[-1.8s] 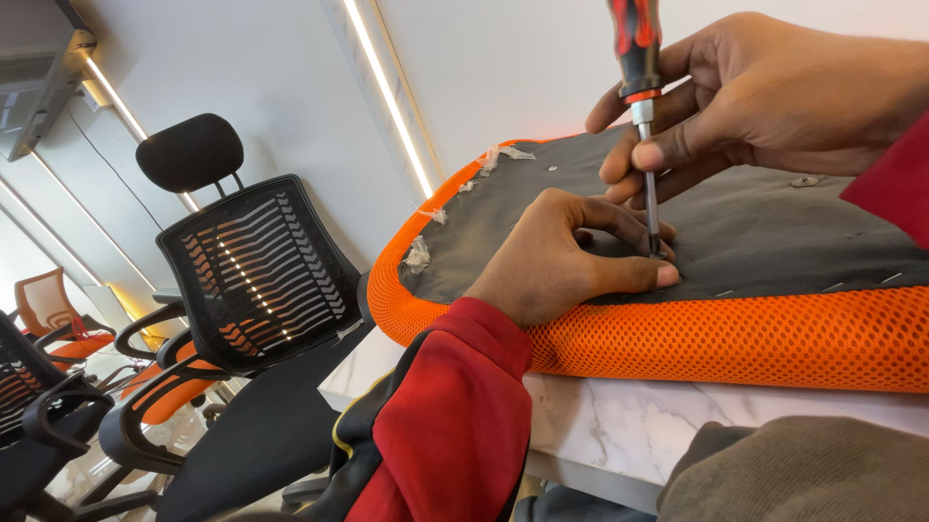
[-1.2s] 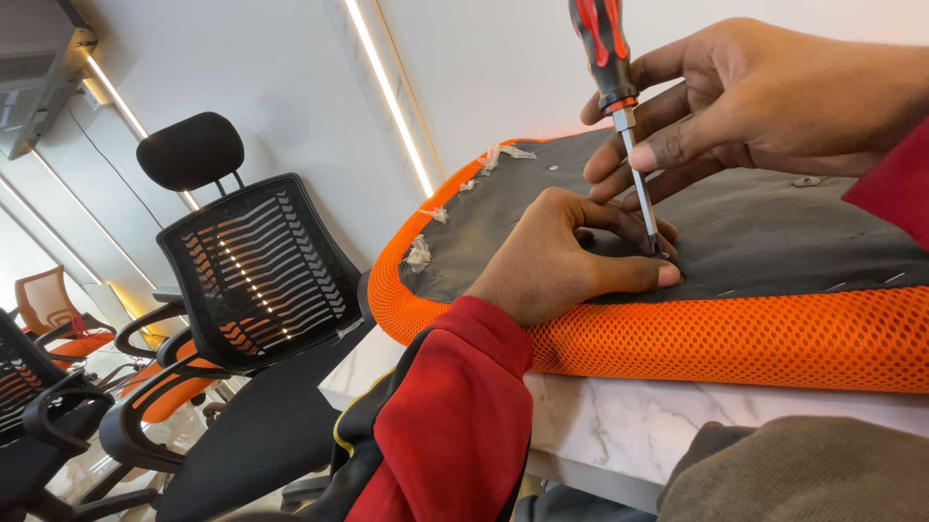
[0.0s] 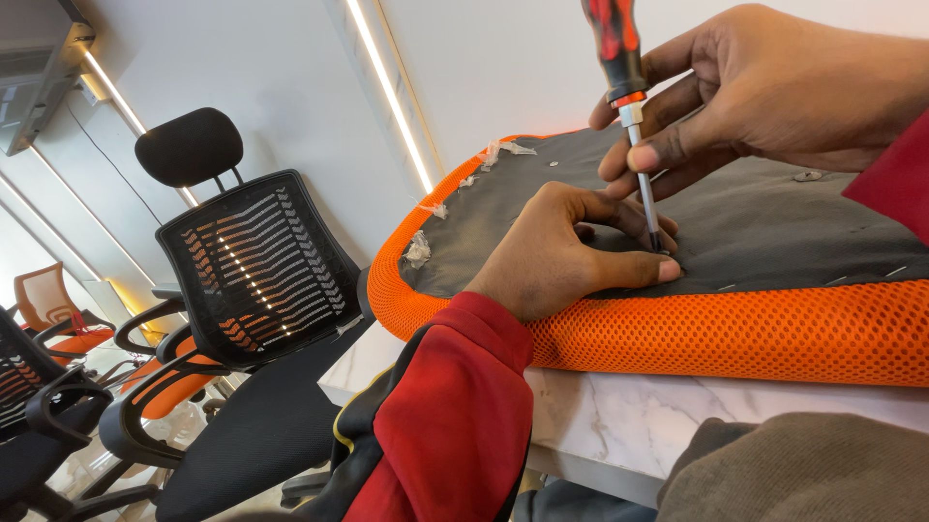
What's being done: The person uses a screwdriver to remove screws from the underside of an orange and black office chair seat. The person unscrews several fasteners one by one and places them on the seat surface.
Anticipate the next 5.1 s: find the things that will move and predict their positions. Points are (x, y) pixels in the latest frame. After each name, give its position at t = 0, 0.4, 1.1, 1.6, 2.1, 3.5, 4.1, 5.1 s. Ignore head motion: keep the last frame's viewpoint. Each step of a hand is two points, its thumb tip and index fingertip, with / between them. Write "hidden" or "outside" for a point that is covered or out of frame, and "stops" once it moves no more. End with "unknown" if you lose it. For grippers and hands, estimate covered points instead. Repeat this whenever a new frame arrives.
right hand: (646, 155)/(626, 103) (644, 150)/(635, 114) (648, 151)/(636, 115) (624, 153)/(616, 130) (621, 159)/(606, 122) (619, 154)/(605, 106) (651, 158)/(647, 115) (641, 160)/(636, 103)

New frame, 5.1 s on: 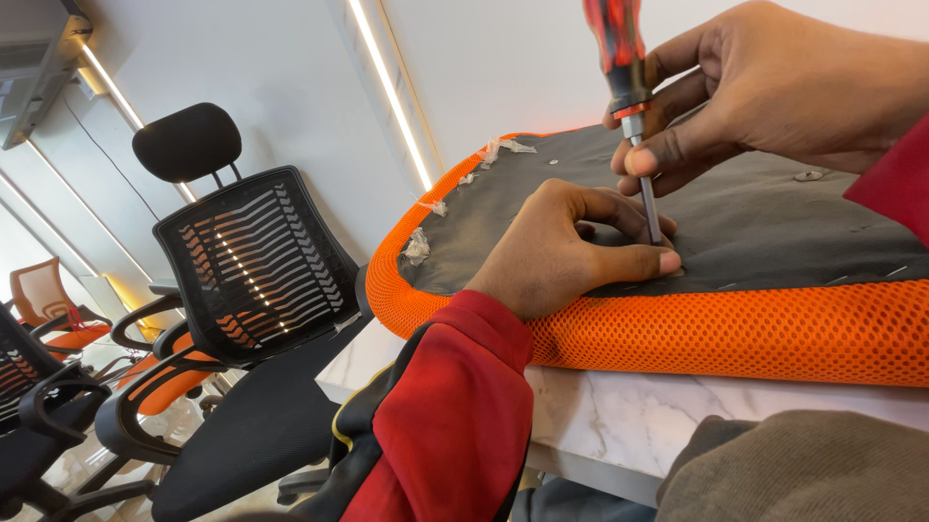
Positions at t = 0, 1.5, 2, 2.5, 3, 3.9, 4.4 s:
right hand: (640, 160)/(634, 104) (632, 156)/(619, 113) (630, 153)/(629, 104) (626, 131)/(618, 107) (620, 113)/(615, 108) (629, 177)/(623, 150) (629, 172)/(613, 150)

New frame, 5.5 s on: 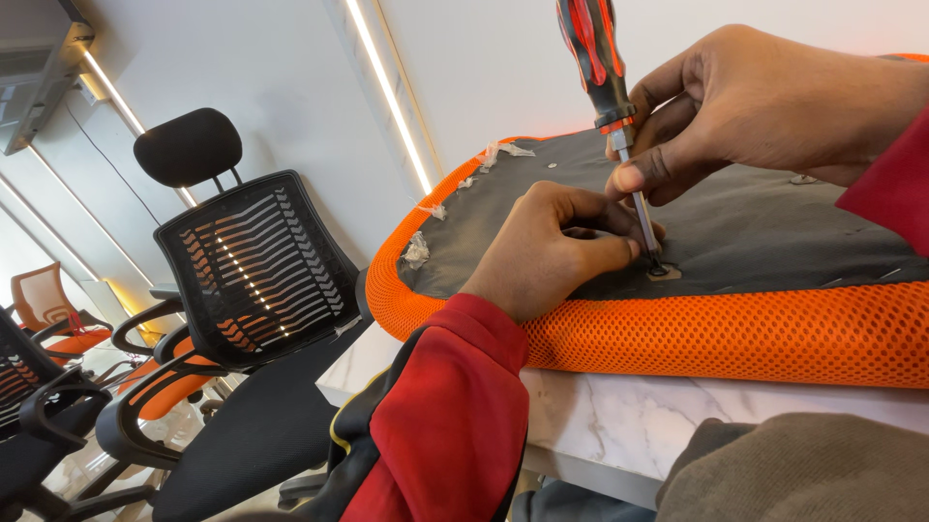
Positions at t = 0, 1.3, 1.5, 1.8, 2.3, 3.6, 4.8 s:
red and black screwdriver: (615, 126) (617, 126) (676, 25) (763, 16) (749, 23) (774, 51) (771, 39)
left hand: (621, 251)/(641, 247) (642, 241)/(649, 235) (576, 215)/(613, 192) (561, 228)/(589, 190) (479, 218)/(495, 173) (815, 183)/(785, 162) (776, 178)/(778, 155)
right hand: (624, 186)/(623, 136) (635, 171)/(609, 140) (673, 71)/(653, 63) (730, 43)/(709, 39) (743, 57)/(722, 55) (766, 99)/(769, 87) (784, 82)/(751, 67)

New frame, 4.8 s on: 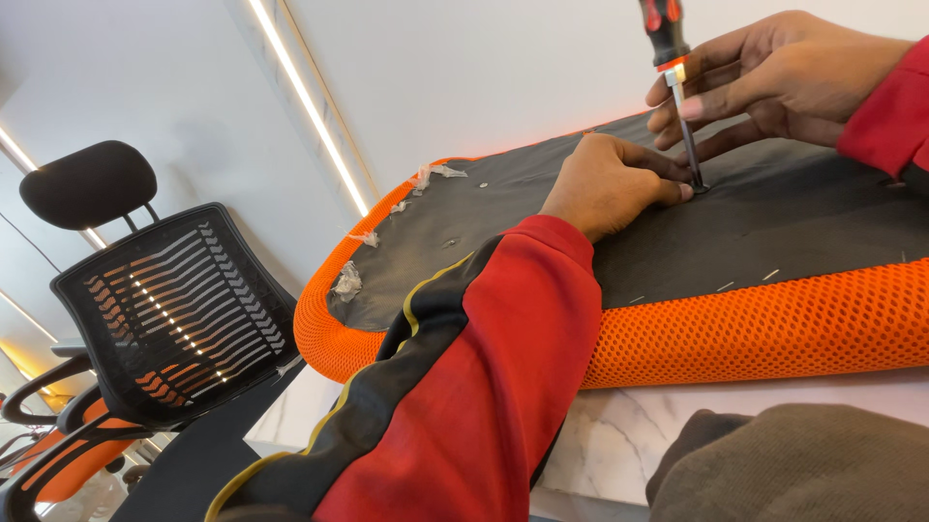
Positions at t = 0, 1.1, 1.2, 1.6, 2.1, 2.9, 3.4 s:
red and black screwdriver: (672, 68) (663, 77) (667, 69) (674, 64) (668, 62) (667, 62) (692, 51)
right hand: (687, 106)/(659, 93) (667, 113)/(667, 111) (676, 99)/(665, 104) (681, 113)/(669, 93) (676, 91)/(653, 88) (683, 102)/(661, 88) (684, 102)/(675, 96)

